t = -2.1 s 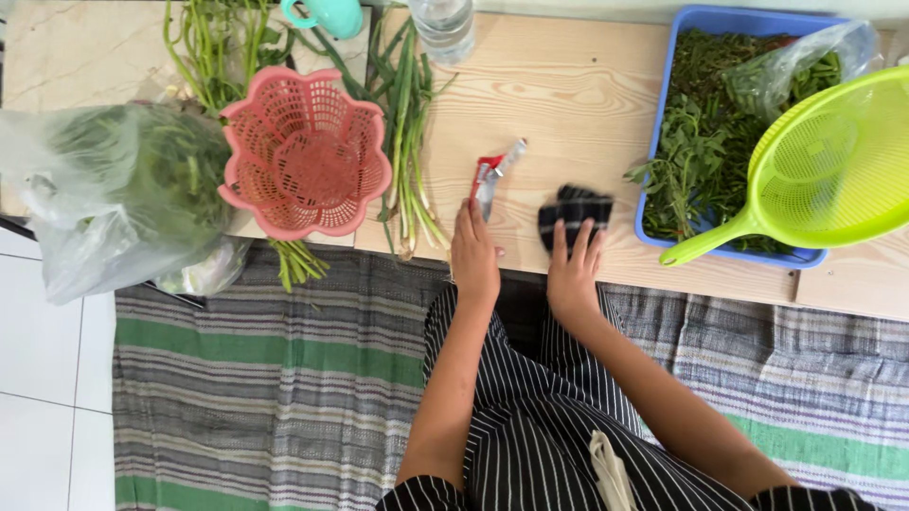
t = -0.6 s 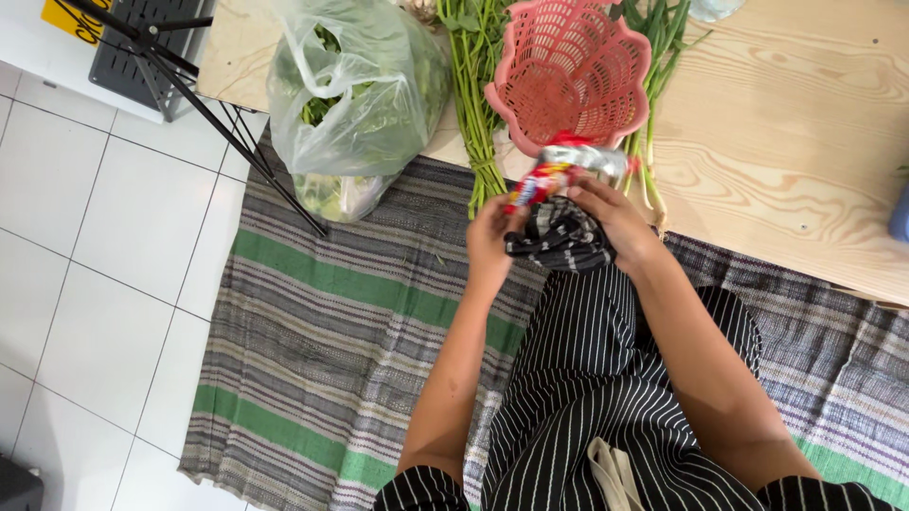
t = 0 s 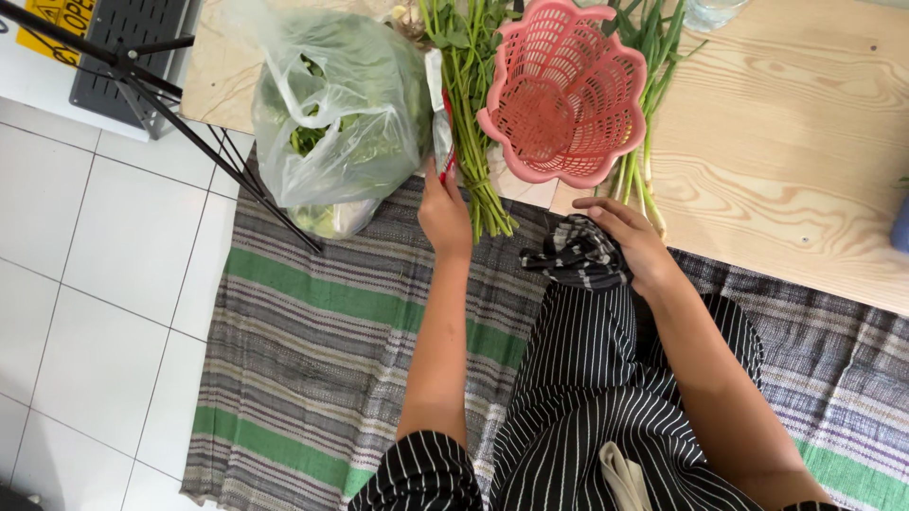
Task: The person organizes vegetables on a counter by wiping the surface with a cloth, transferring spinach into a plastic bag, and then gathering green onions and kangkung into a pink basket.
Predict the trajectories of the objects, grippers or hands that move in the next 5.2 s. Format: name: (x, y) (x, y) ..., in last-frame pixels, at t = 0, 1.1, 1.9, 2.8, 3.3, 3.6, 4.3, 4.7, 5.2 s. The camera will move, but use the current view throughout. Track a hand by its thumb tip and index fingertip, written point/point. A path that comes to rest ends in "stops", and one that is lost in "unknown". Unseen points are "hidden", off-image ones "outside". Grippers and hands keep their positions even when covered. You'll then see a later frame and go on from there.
red snack wrapper: (442, 121) outside (182, 22) (216, 93) stops
black checked cloth: (577, 254) (663, 229) (720, 238) (707, 158) (858, 182) (733, 228) (873, 297) (894, 134) (857, 102)
pink plastic basket: (562, 94) (562, 94) (562, 94) (562, 94) (540, 118) (581, 114) (747, 165) (744, 147) (754, 132)
left hand: (449, 172)/(431, 158) (322, 10)/outside (202, 71)/(188, 59) (490, 139)/(461, 103) (501, 184)/(486, 161) (539, 190)/(529, 163) (675, 207)/(669, 197) (678, 182)/(657, 170) (599, 178)/(599, 160)
right hand: (594, 211)/(574, 206) (706, 185)/(676, 180) (775, 205)/(749, 196) (662, 190)/(679, 163) (797, 213)/(827, 184) (709, 269)/(718, 237) (908, 315)/(906, 295) outside/(905, 120) outside

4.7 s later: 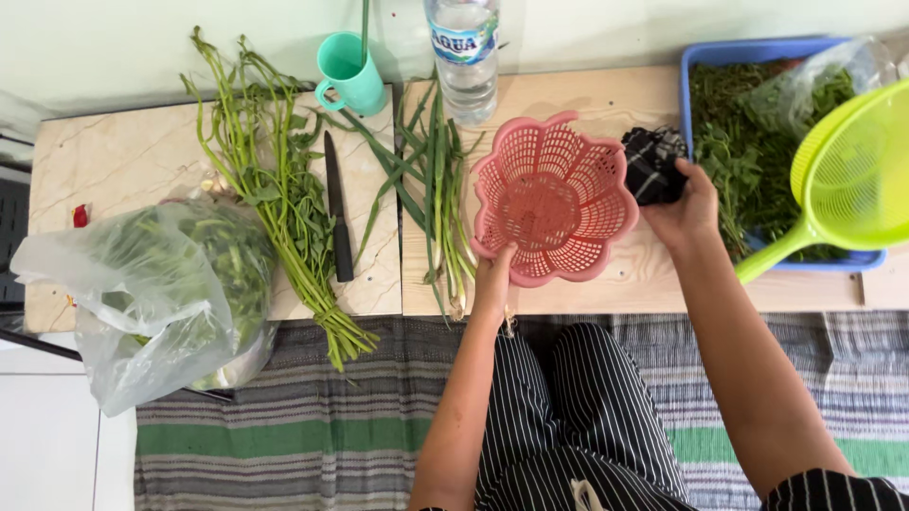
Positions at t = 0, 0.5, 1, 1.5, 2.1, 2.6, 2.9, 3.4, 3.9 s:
black checked cloth: (653, 163) (625, 132) stops
bunch of kangkung (water spinach): (277, 192) (277, 192) (255, 206) (260, 214) (255, 221) (268, 227) (298, 241) (444, 203) (694, 154)
black kitchen knife: (338, 207) (338, 207) (338, 207) (338, 207) (339, 202) (344, 216) (381, 216) (551, 204) (749, 167)
left hand: (511, 244)/(500, 232) (442, 261)/(439, 244) (344, 294)/(313, 279) (344, 287)/(294, 284) (341, 283)/(330, 275) (355, 300)/(336, 280) (383, 310)/(358, 283) (532, 334)/(487, 296) (682, 288)/(660, 233)
right hand: (681, 162)/(657, 149) (668, 136)/(679, 116) (516, 207)/(511, 198) (406, 248)/(401, 238) (349, 264)/(359, 245) (356, 283)/(366, 257) (406, 317)/(404, 275) (494, 346)/(537, 279) (654, 261)/(701, 228)

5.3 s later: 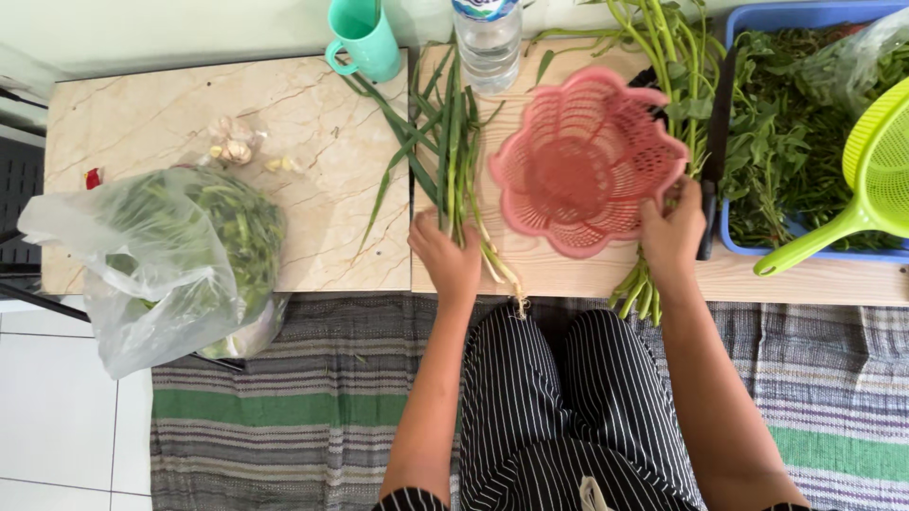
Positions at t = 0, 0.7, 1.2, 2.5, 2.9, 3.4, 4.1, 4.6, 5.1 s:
pink plastic basket: (587, 162) (603, 159) (605, 167) (580, 183) stops
bunch of green onions: (456, 159) (449, 169) (496, 172) (642, 136) (746, 140) (715, 153) (720, 165) (708, 164) (708, 164)
small loose green leaf: hidden hidden hidden (444, 242) (444, 242) (444, 242) (434, 241) (553, 223) hidden
left hand: (470, 223)/(442, 213) (465, 221)/(445, 212) (519, 236)/(508, 210) (661, 189)/(638, 144) (711, 216)/(707, 120) (477, 193)/(482, 179) (438, 243)/(439, 240) (560, 217)/(562, 207) (412, 236)/(413, 224)
right hand: (646, 197)/(668, 174) (657, 201)/(678, 180) (656, 206)/(681, 183) (683, 194)/(691, 165) (730, 142)/(735, 121) (683, 185)/(716, 170) (708, 196)/(758, 172) (567, 240)/(568, 201) (726, 182)/(711, 207)

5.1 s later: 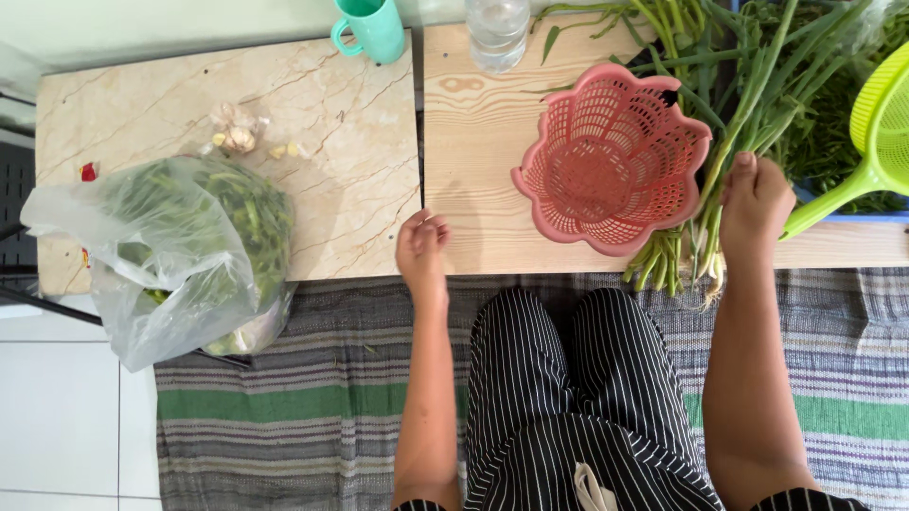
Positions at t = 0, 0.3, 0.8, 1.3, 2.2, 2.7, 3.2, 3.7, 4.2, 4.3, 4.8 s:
garlic in clear plastic wrap: (236, 131) (236, 131) (236, 131) (236, 131) (268, 145) (310, 168) (311, 157) (292, 145) (293, 145) (297, 143) (325, 169)
single garlic clove: hidden hidden hidden hidden (239, 49) (239, 49) (239, 49) (245, 51) (252, 52) (262, 64) (310, 149)
left hand: (431, 224)/(431, 213) (383, 229)/(380, 218) (327, 173)/(278, 148) (302, 167)/(280, 153) (276, 174)/(253, 171) (328, 160)/(281, 162) (316, 152)/(286, 152) (304, 145)/(277, 144) (306, 146)/(277, 142) (308, 146)/(279, 142) (334, 168)/(318, 158)
right hand: (747, 156)/(731, 182) (720, 166)/(727, 157) (519, 132)/(515, 117) (332, 148)/(323, 139) (288, 152)/(266, 122) (345, 184)/(322, 150) (324, 97)/(293, 71) (284, 72)/(250, 49) (277, 66)/(273, 52) (285, 74)/(286, 64) (343, 157)/(339, 143)

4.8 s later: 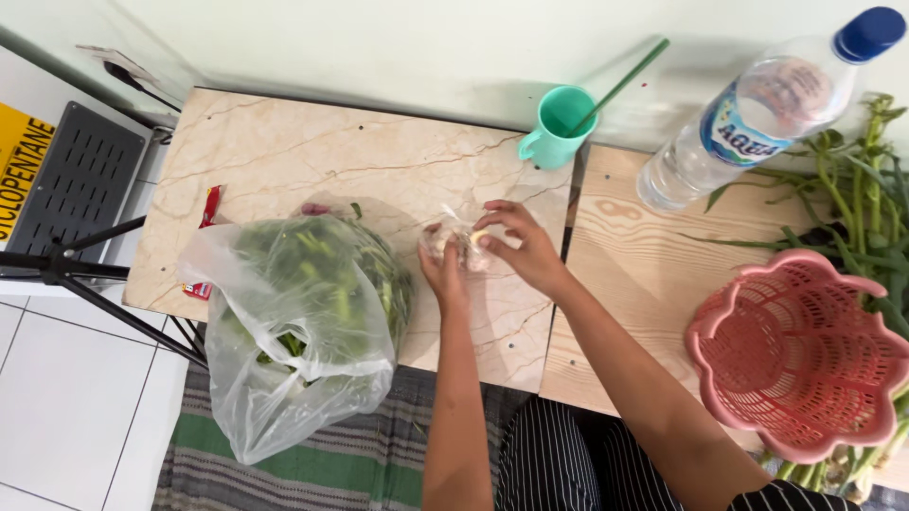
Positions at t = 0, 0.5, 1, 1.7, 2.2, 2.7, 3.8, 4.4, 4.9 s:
pink plastic basket: (798, 355) (798, 355) (798, 355) (798, 355) (798, 355) (798, 355) (798, 355) (717, 307) (709, 297)
garlic in clear plastic wrap: (460, 244) (637, 304) (662, 341) stops
clear plastic bag of leafy greens: (303, 324) (303, 324) (303, 324) (303, 324) (324, 307) (411, 324) (556, 269) (559, 290) (559, 290)
left hand: (453, 236)/(438, 221) (635, 293)/(611, 269) (638, 323)/(601, 287) (402, 368)/(356, 391) (389, 349)/(337, 340) (434, 332)/(397, 333) (554, 353)/(495, 345) (694, 390)/(636, 341) (660, 354)/(641, 321)
right hand: (484, 238)/(483, 222) (639, 307)/(644, 292) (668, 340)/(679, 310) (460, 401)/(463, 323) (424, 333)/(416, 321) (504, 353)/(489, 356) (849, 410)/(884, 396) (882, 375)/(881, 356) (846, 323)/(858, 300)

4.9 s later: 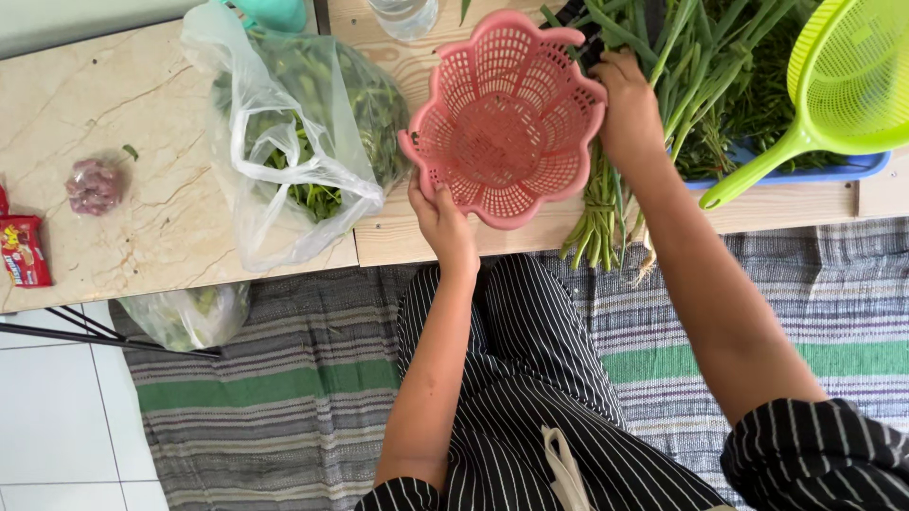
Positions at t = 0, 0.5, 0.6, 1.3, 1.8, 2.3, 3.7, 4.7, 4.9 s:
black checked cloth: (585, 40) (576, 59) (573, 57) (634, 19) (386, 234) (224, 248) (104, 253) (80, 190) (108, 208)
pink plastic basket: (503, 121) (475, 110) (476, 110) (489, 117) (528, 95) (528, 95) hidden hidden hidden
small bag of shallots: (97, 185) (97, 185) (97, 185) (97, 185) (97, 185) (97, 185) (85, 204) (237, 196) (236, 193)
left hand: (439, 185)/(422, 161) (431, 187)/(409, 171) (432, 186)/(409, 169) (448, 189)/(424, 171) (394, 266)/(401, 239) (243, 285)/(254, 253) (174, 256)/(152, 231) (153, 196)/(123, 167) (175, 211)/(158, 189)
right hand: (594, 95)/(593, 67) (581, 111)/(593, 56) (578, 92)/(590, 63) (688, 2)/outside (461, 206)/(424, 187) (269, 259)/(269, 239) (140, 209)/(91, 192) (272, 217)/(266, 214) (273, 217)/(268, 212)

